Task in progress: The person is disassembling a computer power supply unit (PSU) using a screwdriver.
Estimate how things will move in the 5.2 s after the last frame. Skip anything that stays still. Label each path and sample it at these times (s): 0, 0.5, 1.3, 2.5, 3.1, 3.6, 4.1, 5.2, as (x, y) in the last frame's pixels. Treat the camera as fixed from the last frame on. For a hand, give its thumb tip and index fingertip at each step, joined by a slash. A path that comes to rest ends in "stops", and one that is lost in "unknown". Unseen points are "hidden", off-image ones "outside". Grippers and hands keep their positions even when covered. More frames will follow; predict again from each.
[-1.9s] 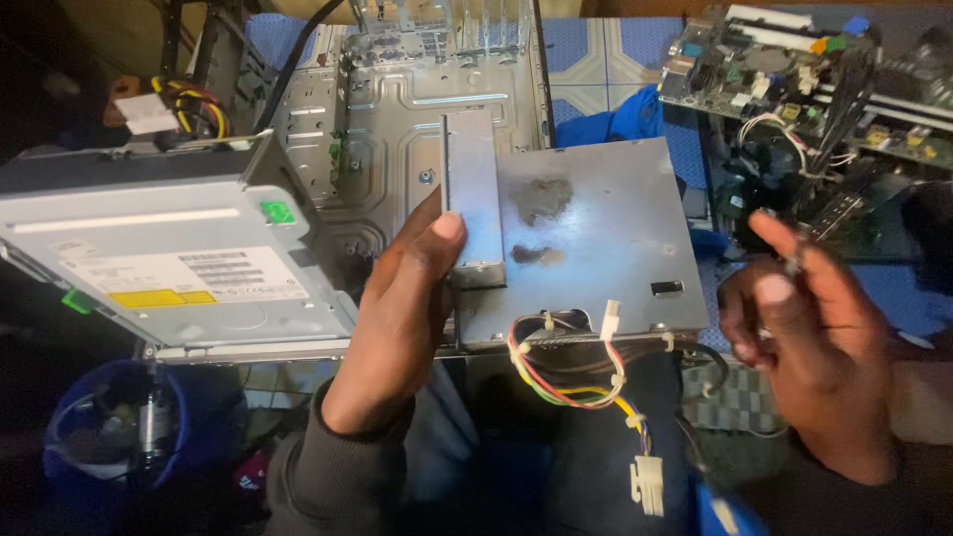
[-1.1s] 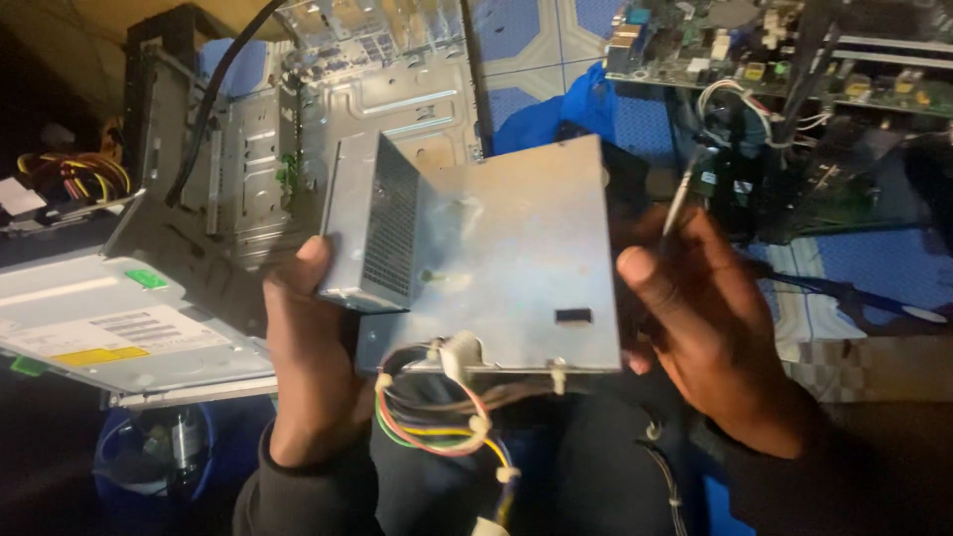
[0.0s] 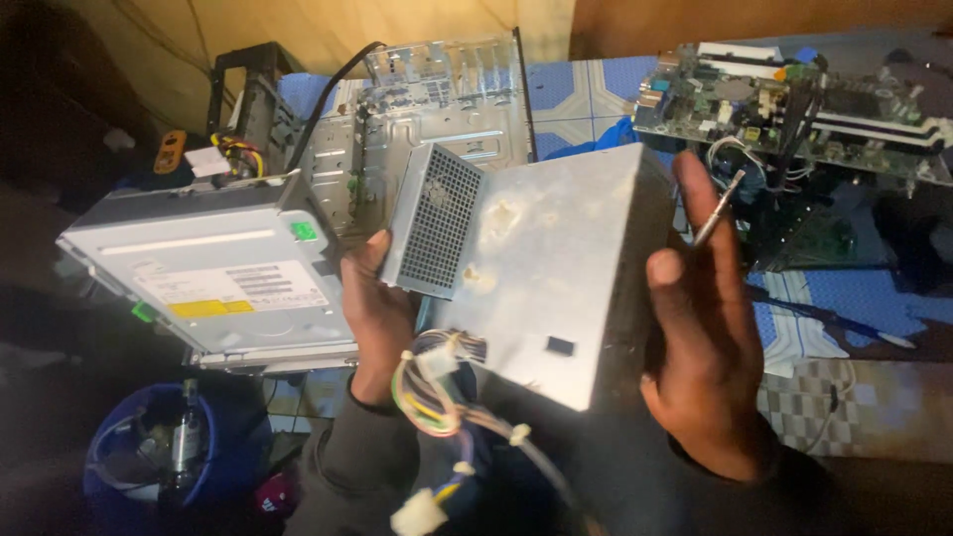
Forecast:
silver power supply unit with cables: (524, 268) (505, 252) (501, 253) (438, 280) (459, 272) (475, 269) (486, 260) (474, 288)
clear-handled screwdriver: (709, 223) (646, 212) hidden hidden (539, 210) (563, 202) hidden (594, 398)
left hand: (372, 243)/(394, 234) (374, 238)/(435, 222) (393, 225)/(409, 210) (363, 293)/(367, 244) (380, 302)/(396, 258) (441, 337)/(399, 264) (447, 335)/(397, 259) (463, 394)/(361, 272)
right hand: (668, 256)/(684, 167) (627, 236)/(616, 177) unknown

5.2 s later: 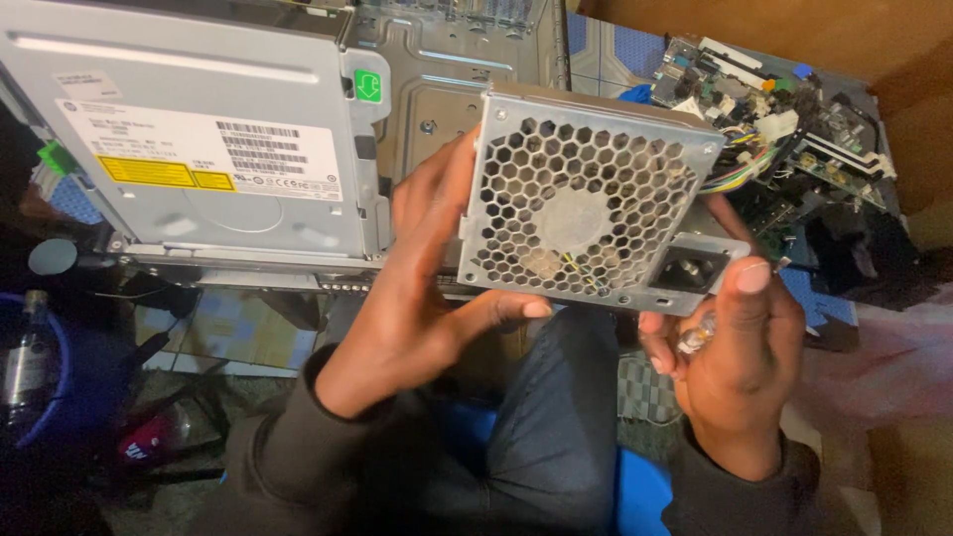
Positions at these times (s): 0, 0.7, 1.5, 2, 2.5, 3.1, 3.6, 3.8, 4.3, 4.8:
silver power supply unit with cables: (596, 201) (624, 200) (546, 218) (518, 230) (549, 210) (548, 205) (555, 202) (557, 201) (584, 193) (591, 181)
clear-handled screwdriver: (697, 337) (703, 323) (684, 352) (683, 341) (694, 378) (694, 348) (753, 334) (771, 316) (720, 372) (637, 369)
left hand: (544, 321)/(482, 149) (577, 334)/(506, 165) (517, 319)/(461, 167) (498, 332)/(422, 164) (510, 322)/(474, 177) (513, 309)/(485, 187) (515, 305)/(488, 183) (520, 310)/(487, 183) (587, 299)/(515, 146) (633, 272)/(617, 184)
right hand: (764, 261)/(698, 198) (797, 253)/(695, 230) (718, 295)/(674, 213) (643, 336)/(645, 257) (652, 363)/(679, 306) (662, 364)/(694, 311) (742, 342)/(779, 327) (800, 351)/(803, 329) (710, 400)/(759, 381) (642, 397)/(643, 347)

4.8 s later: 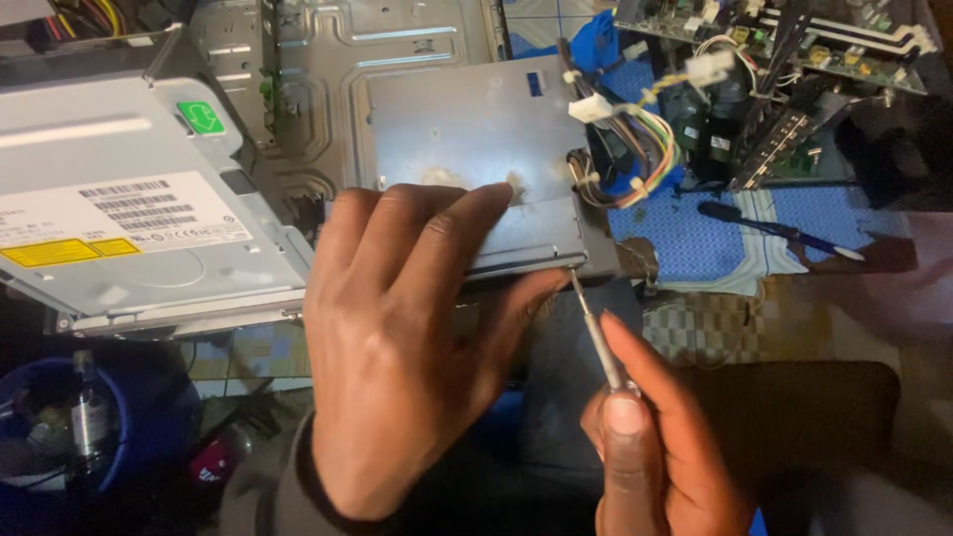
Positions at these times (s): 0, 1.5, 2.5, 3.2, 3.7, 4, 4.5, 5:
silver power supply unit with cables: (479, 179) (446, 154) (464, 157) (480, 154) (461, 181) (463, 191) (461, 186) (458, 197)
clear-handled screwdriver: (610, 365) (614, 269) (603, 261) (616, 271) (618, 280) (655, 293) (581, 311) (525, 323)
left hand: (552, 277)/(500, 181) (554, 256)/(497, 170) (552, 253)/(505, 170) (557, 253)/(516, 172) (473, 285)/(431, 184) (467, 300)/(435, 190) (454, 300)/(405, 169) (417, 277)/(373, 148)
right hand: (616, 399)/(618, 336) (637, 311)/(598, 292) (611, 312)/(601, 239) (621, 307)/(625, 236) (616, 307)/(601, 252) (624, 319)/(642, 219) (582, 352)/(572, 261) (546, 376)/(534, 299)

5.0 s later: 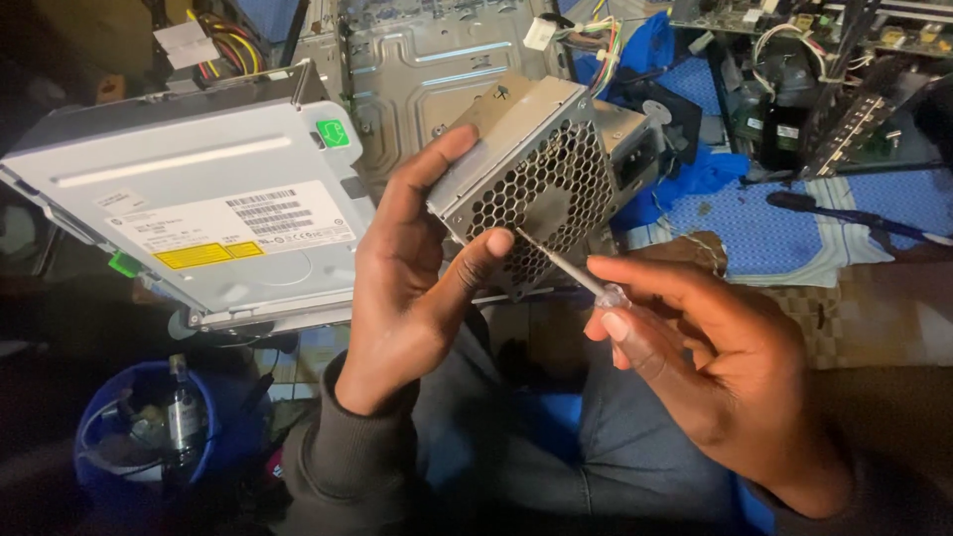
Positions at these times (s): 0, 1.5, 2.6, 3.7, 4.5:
silver power supply unit with cables: (536, 176) (535, 185) (514, 190) (537, 188) (544, 190)
clear-handled screwdriver: (596, 286) (702, 214) (686, 224) (748, 205) (865, 196)
left hand: (507, 241)/(466, 139) (510, 243)/(469, 148) (529, 256)/(483, 174) (576, 275)/(530, 214) (571, 271)/(522, 208)
right hand: (617, 330)/(603, 265) (725, 252)/(694, 196) (723, 269)/(689, 197) (776, 251)/(753, 175) (878, 238)/(857, 183)

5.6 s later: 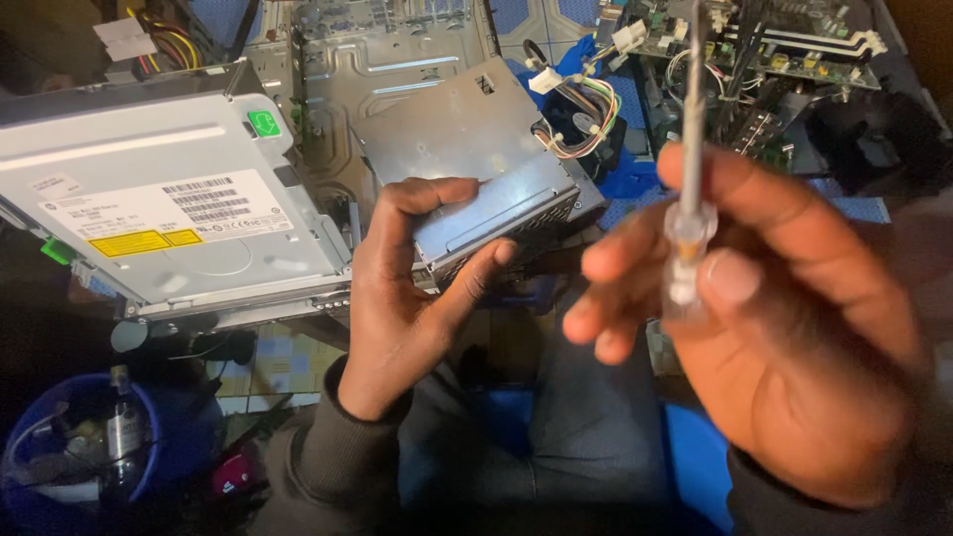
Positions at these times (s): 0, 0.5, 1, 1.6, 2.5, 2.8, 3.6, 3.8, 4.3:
silver power supply unit with cables: (476, 171) (476, 170) (472, 170) (477, 168) (478, 168) (476, 174) (471, 191) (474, 195) (488, 226)
clear-handled screwdriver: (691, 194) (613, 367) (577, 396) (572, 313) (659, 219) (655, 221) (644, 228) (678, 242) (719, 293)
left hand: (506, 251)/(460, 192) (506, 250)/(461, 190) (504, 251)/(458, 193) (507, 247)/(462, 189) (494, 262)/(460, 196) (501, 265)/(458, 193) (405, 205)/(401, 166) (392, 211)/(404, 180) (384, 245)/(408, 203)
right hand: (748, 273)/(679, 162) (650, 455)/(550, 365) (636, 411)/(526, 400) (616, 321)/(527, 310) (608, 205)/(606, 184) (618, 235)/(611, 198) (595, 216)/(589, 143) (620, 223)/(609, 149) (657, 257)/(650, 160)

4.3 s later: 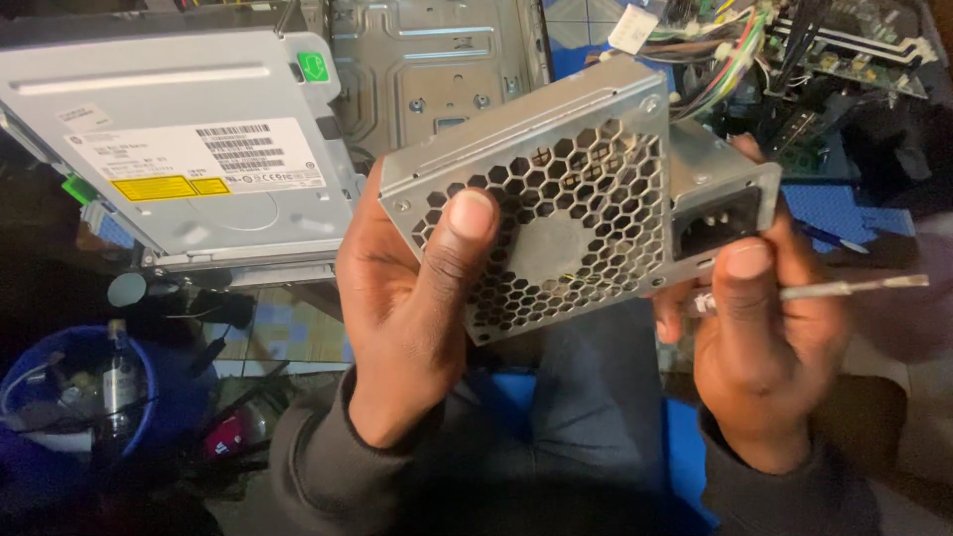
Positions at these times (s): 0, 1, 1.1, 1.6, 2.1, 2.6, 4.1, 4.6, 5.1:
silver power supply unit with cables: (566, 201) (559, 240) (562, 239) (544, 227) (528, 176) (530, 163) (487, 148) (503, 155) (505, 152)
clear-handled screwdriver: (804, 292) (810, 340) (808, 342) (784, 322) (708, 258) (690, 241) (636, 265) (665, 248) (659, 224)
left hand: (469, 207)/(481, 169) (412, 243)/(481, 179) (422, 243)/(482, 188) (475, 221)/(481, 176) (404, 168)/(449, 151) (508, 190)/(485, 146) (552, 215)/(516, 154) (588, 234)/(543, 171) (593, 229)/(551, 161)
right hand: (747, 247)/(734, 149) (742, 284)/(726, 202) (739, 286)/(722, 205) (716, 269)/(706, 191) (644, 228)/(637, 160) (646, 204)/(613, 175) (656, 294)/(613, 253) (704, 264)/(623, 269) (695, 236)/(638, 220)

